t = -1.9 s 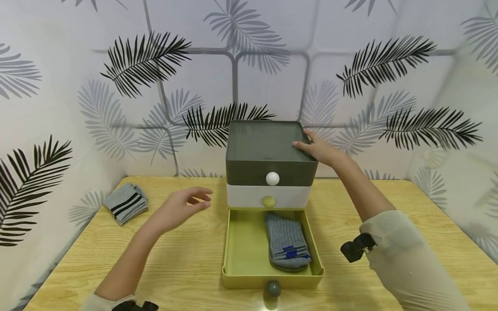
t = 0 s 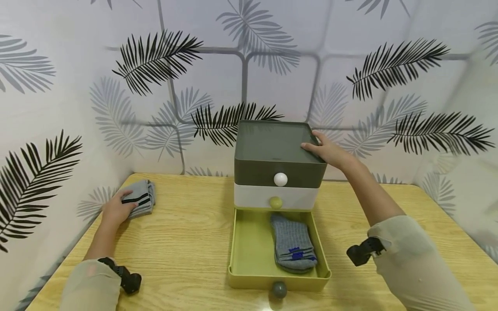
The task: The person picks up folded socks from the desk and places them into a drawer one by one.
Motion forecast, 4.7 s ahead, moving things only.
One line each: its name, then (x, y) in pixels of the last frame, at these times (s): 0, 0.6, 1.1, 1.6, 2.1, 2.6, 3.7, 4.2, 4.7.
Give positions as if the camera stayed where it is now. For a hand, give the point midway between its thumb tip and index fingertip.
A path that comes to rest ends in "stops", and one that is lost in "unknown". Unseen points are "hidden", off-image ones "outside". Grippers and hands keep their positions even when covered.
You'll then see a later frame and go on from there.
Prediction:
folded gray socks with black stripes: (138, 199) (139, 204) (143, 207) (156, 201) (178, 202) (200, 211) (255, 239) (267, 243) (263, 245)
left hand: (145, 193) (149, 195) (152, 197) (162, 191) (181, 191) (202, 199) (251, 223) (264, 231) (255, 232)

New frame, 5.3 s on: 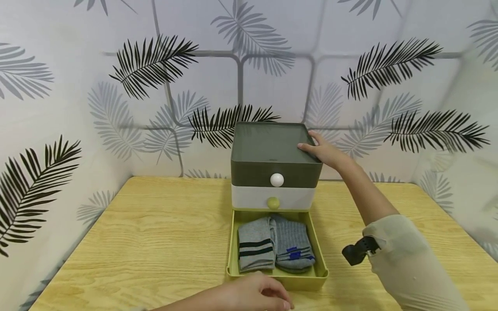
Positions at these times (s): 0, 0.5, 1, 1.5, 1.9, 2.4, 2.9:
yellow-green drawer with dark knob: (275, 251) (275, 251) (276, 251) (274, 240) (275, 237) (274, 228) (273, 222)
left hand: (287, 290) (287, 285) (286, 275) (283, 258) (285, 252) (283, 237) (281, 226)

